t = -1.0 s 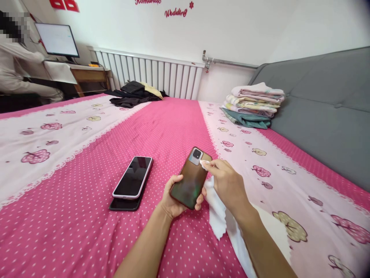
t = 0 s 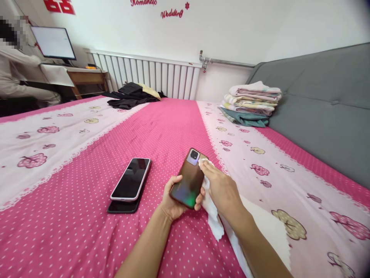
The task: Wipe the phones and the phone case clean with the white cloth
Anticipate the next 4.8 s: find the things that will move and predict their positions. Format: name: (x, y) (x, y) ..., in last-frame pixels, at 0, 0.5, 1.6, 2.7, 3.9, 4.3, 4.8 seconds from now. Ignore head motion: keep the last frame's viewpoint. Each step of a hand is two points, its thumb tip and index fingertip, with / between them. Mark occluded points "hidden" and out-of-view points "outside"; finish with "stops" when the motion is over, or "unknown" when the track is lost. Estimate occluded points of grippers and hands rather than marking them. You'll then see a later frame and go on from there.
phone in translucent brown case: (189, 178) (189, 180) (185, 178) (171, 174) (165, 174) stops
white cloth: (240, 219) (238, 220) (253, 222) (247, 221) (244, 220) (243, 220) (245, 224)
left hand: (182, 175)/(204, 181) (183, 175)/(205, 185) (176, 168)/(192, 170) (156, 166)/(182, 164) (151, 167)/(175, 162) (152, 168)/(176, 163) (153, 167)/(177, 163)
right hand: (210, 175)/(196, 163) (220, 175)/(203, 160) (203, 189)/(183, 176) (193, 200)/(172, 202) (191, 202)/(174, 180) (185, 196)/(172, 180) (190, 191)/(175, 179)

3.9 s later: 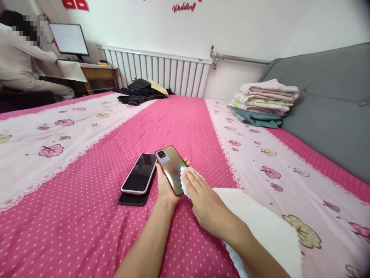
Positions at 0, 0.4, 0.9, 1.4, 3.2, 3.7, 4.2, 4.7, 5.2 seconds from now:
phone in translucent brown case: (173, 169) (174, 169) (175, 170) (181, 171) hidden (176, 169) (168, 168) (169, 161) (186, 161)
white cloth: (254, 220) (253, 220) (255, 224) hidden (237, 200) (238, 201) (234, 200) (233, 201) (237, 201)
right hand: (198, 198)/(182, 175) (193, 192)/(181, 175) (198, 187)/(183, 174) unknown

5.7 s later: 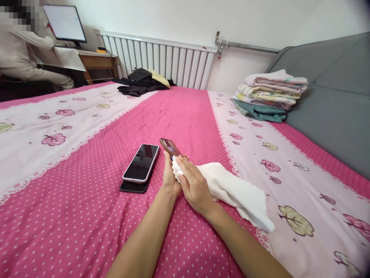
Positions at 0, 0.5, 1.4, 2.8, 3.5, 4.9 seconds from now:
phone in translucent brown case: (172, 152) (176, 156) (176, 161) (193, 168) (198, 176) (198, 176)
white cloth: (231, 190) (233, 190) (235, 189) (243, 191) (230, 192) (230, 193)
left hand: (167, 153)/(181, 156) (166, 154)/(186, 152) (165, 154)/(181, 149) (181, 153)/(208, 160) (190, 156)/(220, 168) (193, 159)/(215, 166)
right hand: (181, 175)/(176, 157) (178, 184)/(173, 166) (197, 174)/(189, 154) (218, 154)/(222, 140) (219, 155)/(215, 151) (213, 163)/(210, 155)

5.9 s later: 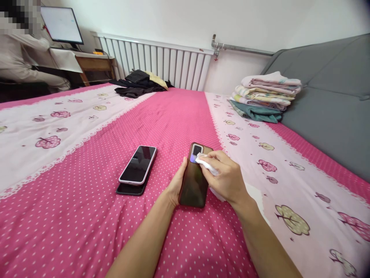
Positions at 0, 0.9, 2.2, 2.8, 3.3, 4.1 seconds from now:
white cloth: (231, 192) (245, 195) (227, 190) (223, 191) (222, 196) (223, 196)
left hand: (187, 159)/(207, 163) (189, 160)/(209, 164) (192, 161)/(216, 174) (195, 163)/(216, 178) (193, 163)/(209, 169) (190, 158)/(209, 165)
right hand: (205, 164)/(198, 158) (200, 165)/(192, 158) (215, 155)/(208, 150) (213, 157)/(206, 152) (205, 168)/(195, 165) (211, 166)/(202, 163)

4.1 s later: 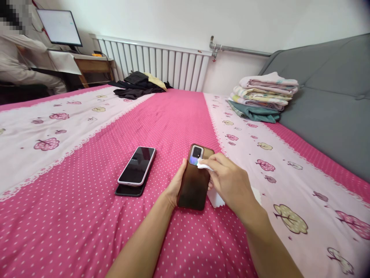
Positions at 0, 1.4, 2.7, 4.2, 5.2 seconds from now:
phone in translucent brown case: (195, 178) (196, 181) (196, 183) stops
left hand: (189, 159)/(207, 166) (191, 162)/(211, 168) (191, 163)/(211, 171) (193, 165)/(210, 172) (192, 163)/(219, 180)
right hand: (209, 166)/(200, 164) (211, 160)/(203, 151) (208, 164)/(199, 154) (213, 163)/(204, 153) (219, 163)/(209, 158)

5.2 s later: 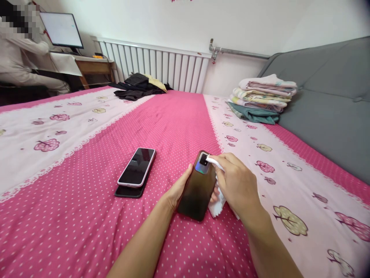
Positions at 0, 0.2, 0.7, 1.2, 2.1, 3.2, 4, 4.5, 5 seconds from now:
left hand: (192, 164)/(219, 181) (192, 164)/(215, 176) (190, 163)/(207, 171) (187, 162)/(209, 170) (195, 167)/(215, 179) unknown
right hand: (219, 165)/(209, 159) (217, 165)/(209, 160) (209, 174)/(200, 167) (211, 173)/(199, 174) (213, 161)/(207, 154) (207, 173)/(196, 170) (214, 173)/(203, 172) (224, 166)/(210, 161) (216, 163)/(209, 159)

